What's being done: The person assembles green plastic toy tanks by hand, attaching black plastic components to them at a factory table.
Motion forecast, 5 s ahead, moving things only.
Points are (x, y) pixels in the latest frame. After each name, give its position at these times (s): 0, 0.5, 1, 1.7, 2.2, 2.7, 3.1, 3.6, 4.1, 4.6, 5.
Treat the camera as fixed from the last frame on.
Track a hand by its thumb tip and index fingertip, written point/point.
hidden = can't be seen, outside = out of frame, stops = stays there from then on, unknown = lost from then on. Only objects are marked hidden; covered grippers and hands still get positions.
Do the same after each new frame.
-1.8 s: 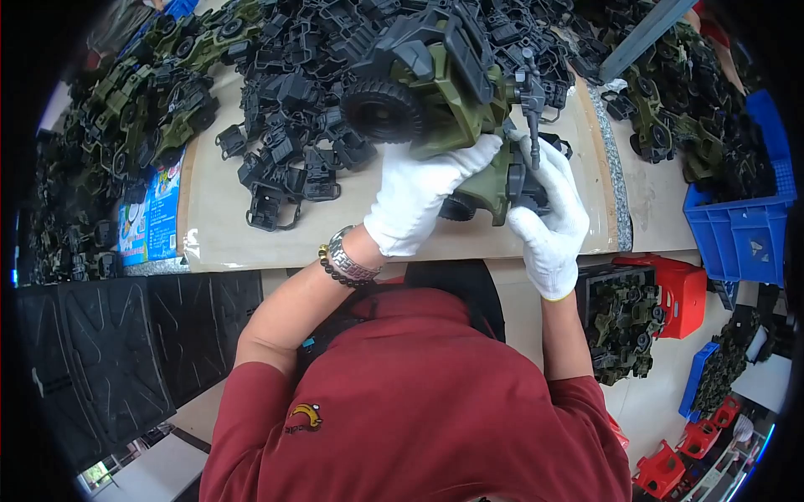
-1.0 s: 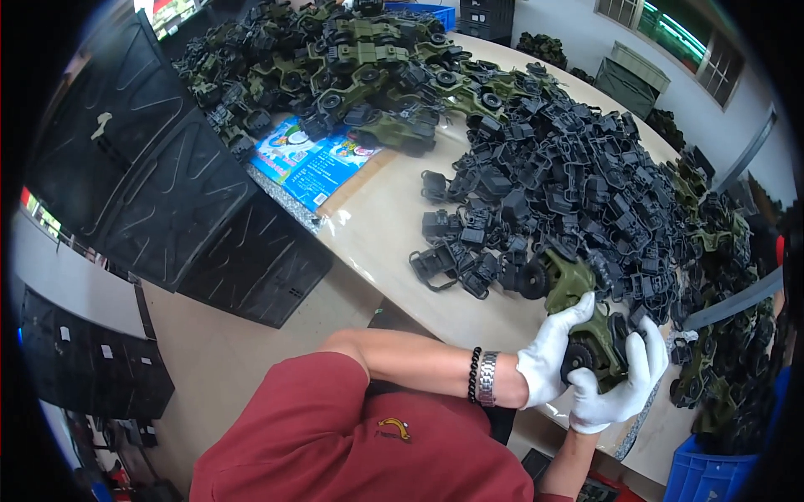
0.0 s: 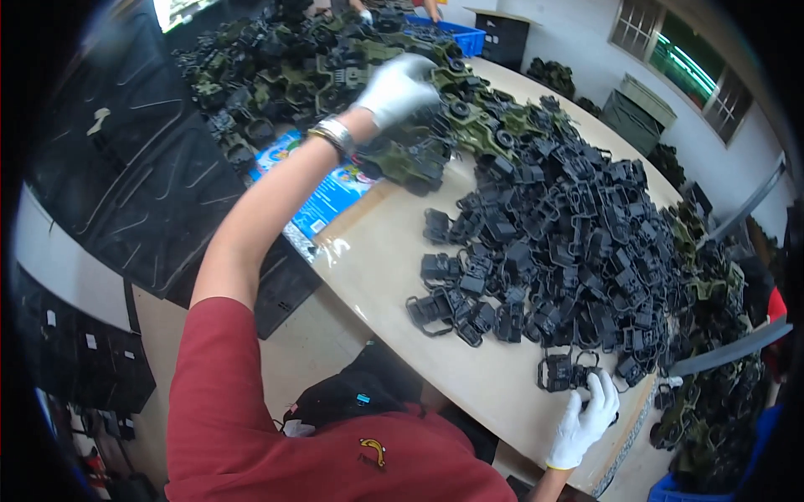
green toy jeep with black wheels: (481, 128) (488, 127) (473, 179) hidden hidden hidden hidden hidden hidden hidden hidden
green toy jeep with black wheels: (404, 163) (404, 163) (404, 163) (404, 163) (398, 140) (398, 126) (397, 123) hidden hidden hidden hidden
left hand: (435, 91)/(433, 68) (488, 142)/(500, 132) (488, 193)/(524, 206) (422, 195)/(441, 157) (409, 167)/(405, 139) (386, 106)/(368, 100) (375, 129)/(380, 116) (424, 151)/(453, 149) (439, 117)/(469, 117) (430, 109)/(447, 99) (444, 130)/(464, 126)
right hand: (579, 398)/(595, 377) (562, 417)/(585, 403) (565, 411)/(583, 402) (570, 418)/(584, 405) (568, 422)/(579, 408) (568, 421)/(575, 408) (566, 418)/(572, 408) (568, 421)/(573, 411) (566, 423)/(572, 412) (560, 418)/(572, 406) (566, 413)/(577, 403)

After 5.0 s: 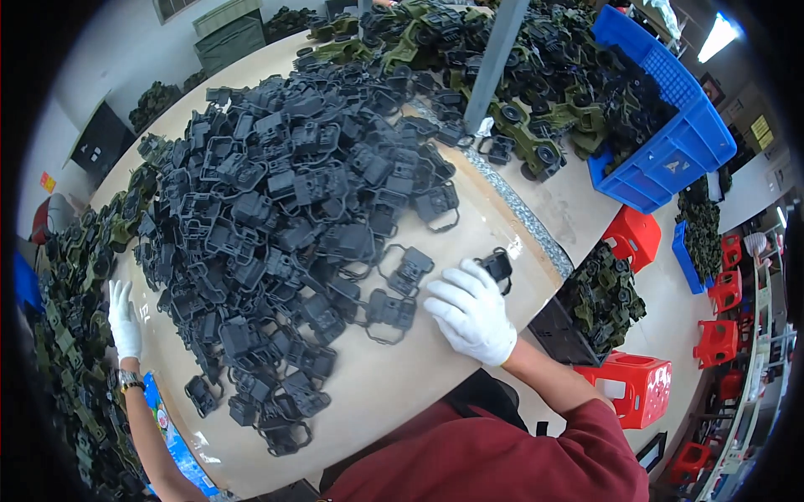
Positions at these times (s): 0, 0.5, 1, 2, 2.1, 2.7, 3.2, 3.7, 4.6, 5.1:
green toy jeep with black wheels: (528, 141) (531, 142) (551, 260) (371, 380) (372, 376) (362, 331) (354, 348) (367, 371) (365, 387) (284, 394)
black plastic seat insert: (498, 149) (498, 149) (498, 149) (515, 192) (515, 194) (480, 312) (464, 350) (474, 366) (436, 371) hidden
left hand: (126, 306)/(125, 282) (285, 366)/(295, 353) (366, 247)/(437, 251) (367, 390)/(388, 339) (364, 388)/(386, 338) (408, 345)/(389, 325) (402, 353)/(392, 329) unknown
right hand: (443, 308)/(435, 298) (537, 163)/(556, 140) (587, 274)/(618, 268) (534, 175)/(535, 171) (537, 179)/(540, 171) (464, 353)/(454, 276) (452, 398)/(434, 309) (462, 408)/(450, 321) (433, 462)/(435, 390) (439, 462)/(400, 381)

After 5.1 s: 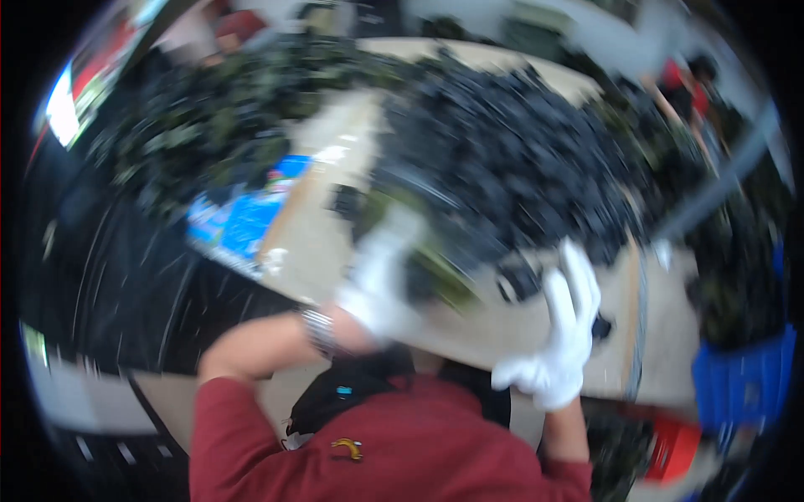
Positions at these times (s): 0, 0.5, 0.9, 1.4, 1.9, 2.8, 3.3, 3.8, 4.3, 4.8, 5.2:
green toy jeep with black wheels: hidden hidden hidden hidden hidden (691, 253) (687, 269) (637, 264) (636, 289) stops
green toy jeep with black wheels: hidden hidden hidden (679, 144) (687, 169) hidden hidden hidden hidden hidden hidden
left hand: (424, 287)/(422, 229) (318, 123)/(330, 114) (504, 393)/(550, 368) (500, 371)/(534, 370) (507, 370)/(540, 364) (498, 381)/(540, 361) (502, 368)/(532, 369) (502, 376)/(548, 361) (541, 380)/(583, 346) (573, 342)/(605, 318) (558, 346)/(572, 322)
right hand: (484, 366)/(543, 269) (644, 316)/(664, 301) (709, 214)/(716, 203) (679, 149)/(695, 127) (696, 175)/(700, 174) (736, 189)/(740, 193) (705, 209)/(706, 210) (694, 260)/(693, 266) (695, 262)/(692, 267) (696, 295)/(701, 289) (681, 312)/(692, 293)

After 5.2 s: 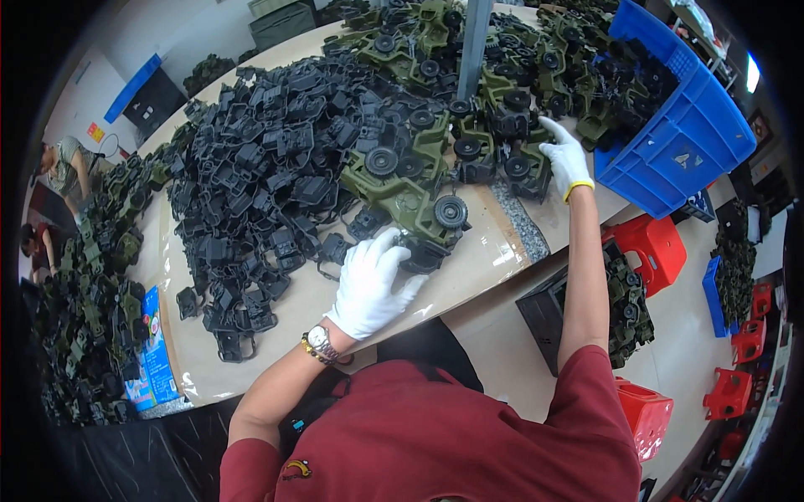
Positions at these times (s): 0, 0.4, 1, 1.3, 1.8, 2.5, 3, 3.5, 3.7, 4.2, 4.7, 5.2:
green toy jeep with black wheels: (404, 201) (404, 201) (329, 180) (221, 269) (271, 285) (252, 286) (256, 286) (256, 273) (222, 301) (221, 350) hidden hidden
black plastic seat insert: (435, 245) (435, 245) (435, 245) (435, 245) (435, 245) (366, 276) (358, 283) (360, 279) (325, 258) (286, 278) hidden hidden
green toy jeep with black wheels: hidden hidden hidden hidden hidden hidden hidden hidden hidden hidden (365, 57) (408, 48)
left hand: (418, 279)/(405, 253) (376, 219)/(406, 188) (339, 179)/(316, 159) (209, 251)/(233, 216) (271, 251)/(305, 232) (280, 260)/(293, 242) (299, 268)/(299, 246) (314, 271)/(299, 242) (261, 245)/(274, 224) (267, 279)/(306, 266) unknown
right hand: (541, 147)/(541, 122) (547, 162)/(541, 143) (514, 193)/(508, 184) (429, 270)/(416, 231) (435, 219)/(434, 200) (353, 300)/(352, 238) (352, 318)/(344, 258) (362, 311)/(341, 265) (319, 323)/(302, 218) (281, 360)/(260, 268) (390, 206)/(384, 180) (413, 58)/(413, 41)

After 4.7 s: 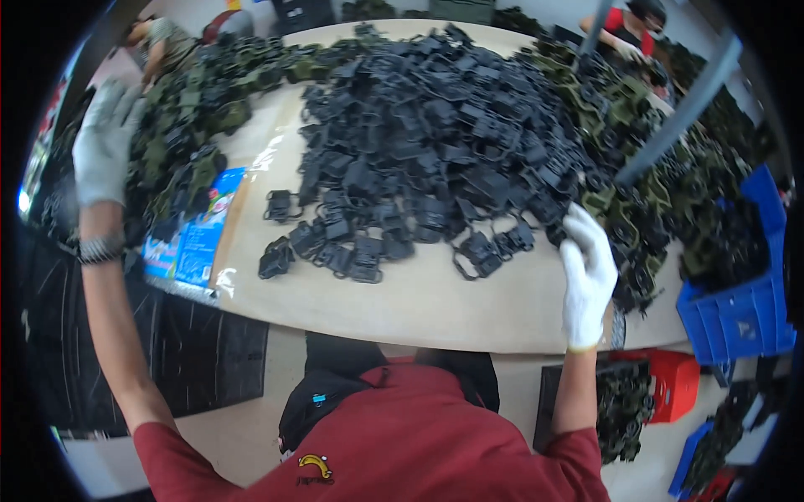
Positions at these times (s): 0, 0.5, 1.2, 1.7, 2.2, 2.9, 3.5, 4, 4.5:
green toy jeep with black wheels: (616, 119) (601, 110) (616, 113) (475, 311) (399, 272) (402, 275) (432, 266) (459, 264) hidden
black plastic seat insert: (515, 238) (515, 238) (515, 238) (512, 239) (509, 240) (479, 295) (481, 285) (473, 267) hidden
left hand: (103, 96)/(116, 80) (527, 402)/(503, 392) (475, 225)/(519, 225) (459, 241)/(493, 243) (387, 316)/(409, 229) (446, 287)/(445, 250) (435, 260)/(443, 233) (407, 261)/(435, 253) unknown
right hand: (563, 245)/(570, 222) (593, 118)/(599, 103) (618, 125)/(621, 124) (496, 232)/(492, 228) (502, 258)/(512, 235) (456, 318)/(478, 259) (453, 336)/(481, 245) (425, 328)/(460, 266) (559, 243)/(582, 201)

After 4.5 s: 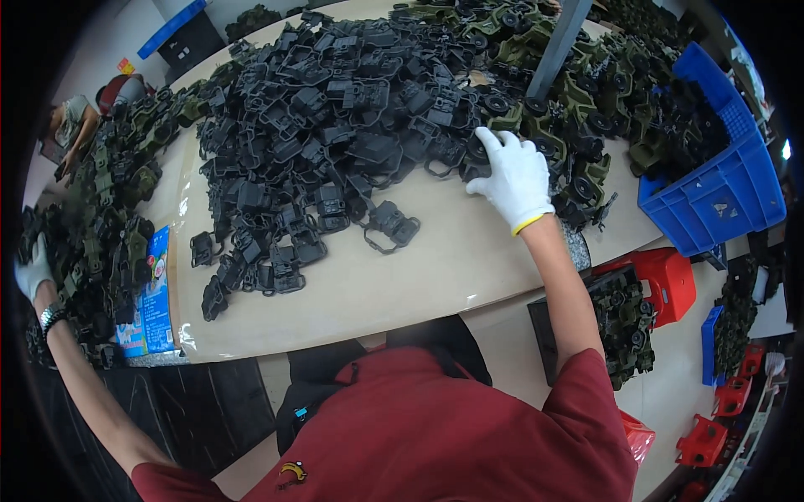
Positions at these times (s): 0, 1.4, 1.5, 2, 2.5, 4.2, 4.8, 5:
green toy jeep with black wheels: (492, 141) (319, 226) (323, 233) (333, 229) (315, 225) hidden hidden hidden
black plastic seat insert: hidden (469, 180) (473, 203) (466, 183) (406, 253) hidden hidden hidden
green toy jeep with black wheels: (543, 132) (543, 132) (543, 132) (543, 132) (543, 132) (572, 147) (517, 122) (468, 151)
right hand: (478, 181)/(486, 130) (468, 202)/(484, 173) (471, 205)/(492, 178) (455, 209)/(453, 153) (393, 290)/(389, 214) (539, 152)/(564, 139) (563, 103)/(551, 100) (501, 109)/(484, 95)

